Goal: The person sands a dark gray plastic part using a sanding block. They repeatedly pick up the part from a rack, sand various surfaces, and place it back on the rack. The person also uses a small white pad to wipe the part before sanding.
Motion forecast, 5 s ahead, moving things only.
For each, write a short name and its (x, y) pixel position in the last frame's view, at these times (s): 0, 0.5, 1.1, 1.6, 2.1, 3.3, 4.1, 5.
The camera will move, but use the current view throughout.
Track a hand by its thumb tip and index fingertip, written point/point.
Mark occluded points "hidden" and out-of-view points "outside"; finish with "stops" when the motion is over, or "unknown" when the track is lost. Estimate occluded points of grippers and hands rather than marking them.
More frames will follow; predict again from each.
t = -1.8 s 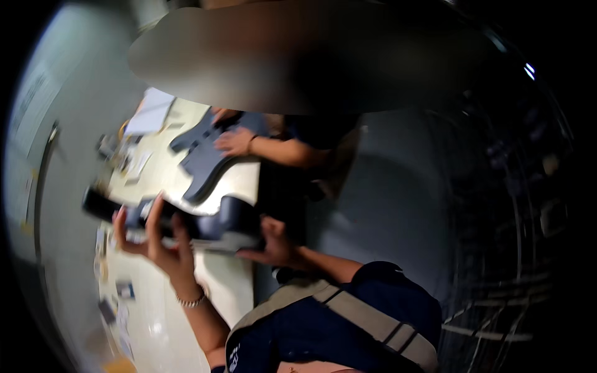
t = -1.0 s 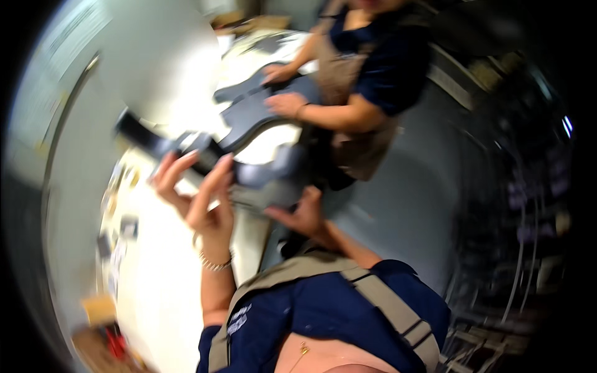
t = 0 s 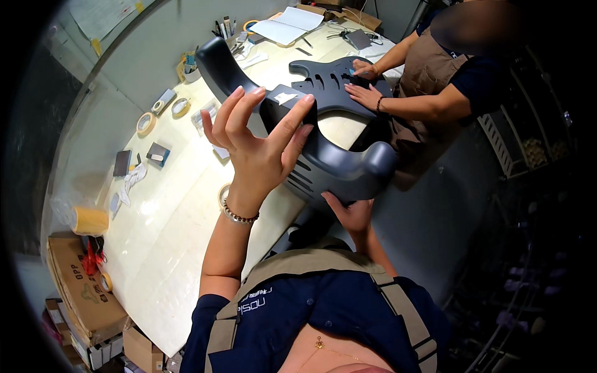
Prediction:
dark gray guitar body with tape marker: (312, 154) (301, 151) (301, 152) (297, 156) (310, 159) (321, 164) (402, 311) (440, 364)
left hand: (303, 126)/(308, 105) (285, 141)/(282, 133) (232, 175)/(228, 173) (242, 187)/(243, 190) (232, 201)/(250, 216) (225, 186)/(231, 166) (377, 296)/(408, 240) (459, 360)/(472, 327)
right hand: (324, 192)/(337, 177) (321, 191)/(337, 170) (334, 188)/(341, 175) (332, 191)/(340, 181) (338, 198)/(345, 184) (353, 200)/(366, 177) (402, 340)/(424, 317) outside

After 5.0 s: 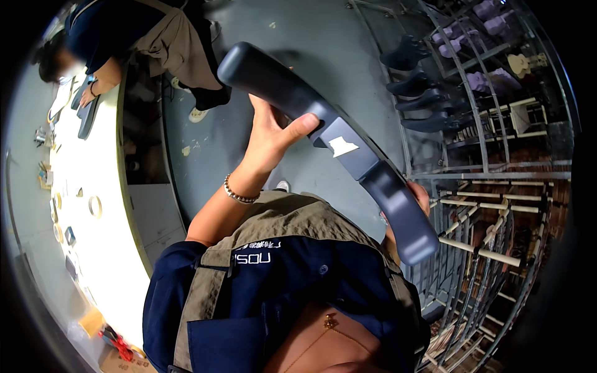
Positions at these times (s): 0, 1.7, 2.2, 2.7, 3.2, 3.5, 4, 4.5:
dark gray guitar body with tape marker: (338, 154) (72, 276) (42, 278) (44, 276) (52, 275) stops
gray folded sanding pad: (79, 192) (79, 192) (83, 189) (61, 214) (53, 230) (55, 248) (53, 243) (57, 255)
left hand: (312, 115)/(284, 68) (81, 341)/(60, 329) (42, 286)/(51, 316) (52, 271)/(45, 292) (67, 269)/(46, 286) stops
right hand: (375, 203)/(405, 182) (91, 234)/(82, 228) (92, 193)/(88, 185) (67, 210)/(66, 209) (60, 228)/(59, 228) (66, 241)/(54, 244) (64, 238)/(51, 241) (73, 251)/(60, 253)

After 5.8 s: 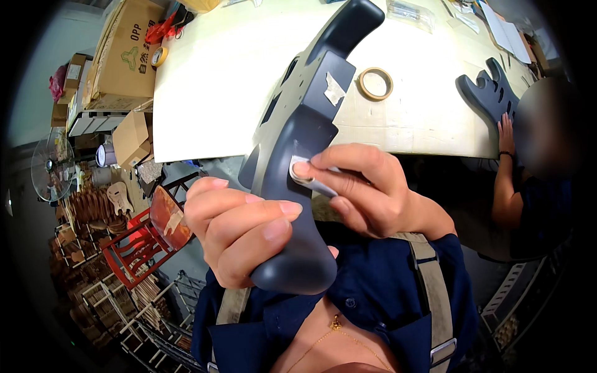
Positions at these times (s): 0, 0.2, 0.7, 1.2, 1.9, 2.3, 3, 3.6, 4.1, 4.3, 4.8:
dark gray guitar body with tape marker: (294, 131) (294, 129) (292, 132) (296, 128) (296, 126) (293, 126) (292, 115) (285, 114) (282, 114) (283, 114) (277, 112)
gray folded sanding pad: (311, 176) (307, 172) (308, 169) (313, 171) (317, 153) (299, 150) (345, 87) (380, 77) (345, 85) stops
left hand: (334, 246)/(278, 218) (334, 246)/(275, 217) (339, 245)/(285, 221) (338, 244)/(284, 221) (339, 239)/(279, 210) (336, 237)/(279, 212) (335, 238)/(291, 224) (330, 235)/(289, 233) (326, 249)/(278, 224) (328, 249)/(278, 224) (325, 248)/(273, 222)
right hand: (340, 191)/(308, 161) (338, 185)/(308, 156) (339, 185)/(308, 157) (346, 181)/(314, 153) (346, 174)/(320, 142) (324, 179)/(307, 143) (363, 108)/(338, 72) (381, 86)/(359, 48) (369, 102)/(333, 69) (363, 105)/(334, 71) (372, 104)/(331, 69)

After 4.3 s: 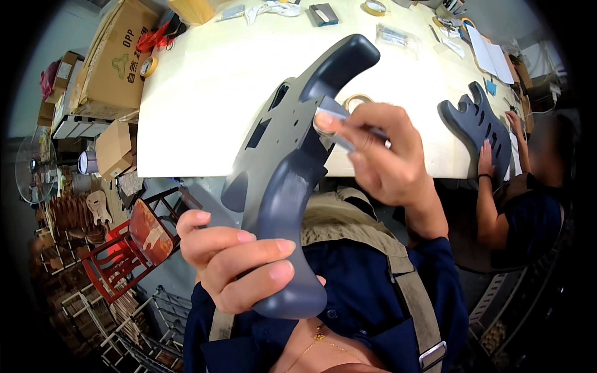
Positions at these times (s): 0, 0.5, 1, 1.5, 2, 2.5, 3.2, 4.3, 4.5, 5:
dark gray guitar body with tape marker: (285, 154) (279, 152) (285, 153) (297, 152) (300, 135) (267, 112) (208, 123) (280, 138) (258, 152) (151, 161)
gray folded sanding pad: (336, 123) (334, 121) (354, 110) (397, 69) (378, 84) stops
roll of beige masking tape: (358, 107) (358, 107) (358, 107) (358, 107) (358, 107) (358, 108) (263, 43) (203, 41) (193, 47) outside
left hand: (323, 276)/(284, 260) (320, 276)/(280, 258) (319, 272)/(281, 259) (314, 266)/(275, 252) (310, 251)/(255, 216) (207, 190)/(73, 129) (162, 80)/(144, 62) (139, 108)/(128, 103) (129, 104)/(122, 97) (117, 140)/(97, 122)
right hand: (354, 142)/(333, 112) (362, 140)/(329, 109) (365, 126)/(349, 94) (397, 81)/(395, 59) (362, 149)/(310, 75) (359, 118)/(362, 111) (291, 86)/(270, 63) (171, 102)/(181, 93) (164, 104)/(176, 95) outside

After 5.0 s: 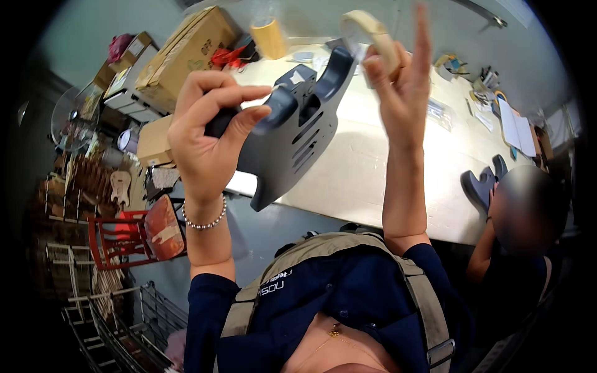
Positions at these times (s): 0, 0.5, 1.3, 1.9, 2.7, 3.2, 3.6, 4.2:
dark gray guitar body with tape marker: (289, 135) (267, 134) (293, 142) (289, 125) outside outside hidden hidden
roll of beige masking tape: (370, 43) (309, 25) (238, 63) (393, 157) hidden hidden hidden hidden
small piece of masking tape: hidden (275, 77) (260, 145) (249, 120) hidden hidden outside hidden
left hand: (268, 110)/(258, 89) (261, 121)/(198, 58) (273, 177)/(151, 89) (234, 122)/(194, 83) (292, 263)/(352, 224) outside outside unknown
right hand: (374, 64)/(395, 16) (277, 81)/(282, 71) (255, 127)/(247, 94) (387, 167)/(385, 149) (319, 282)/(318, 274) (264, 328)/(260, 326) (272, 364)/(270, 360) unknown

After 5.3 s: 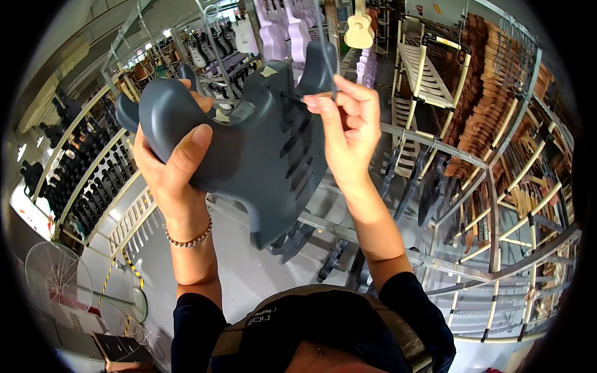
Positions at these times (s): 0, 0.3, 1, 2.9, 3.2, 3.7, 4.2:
dark gray guitar body with tape marker: (261, 149) (282, 142) (139, 132) (121, 278) (121, 278) hidden hidden
dark gray guitar body: hidden hidden (309, 159) outside outside hidden hidden
small piece of masking tape: (222, 116) (262, 106) hidden hidden hidden hidden hidden
metal hanging hook: (328, 70) (317, 59) (122, 94) hidden hidden hidden hidden
left hand: (205, 127)/(183, 85) (262, 108)/(233, 70) (127, 119)/(110, 116) unknown
right hand: (317, 102)/(331, 81) (343, 145)/(352, 120) (190, 161)/(189, 163) (233, 322)/(231, 338) outside outside unknown

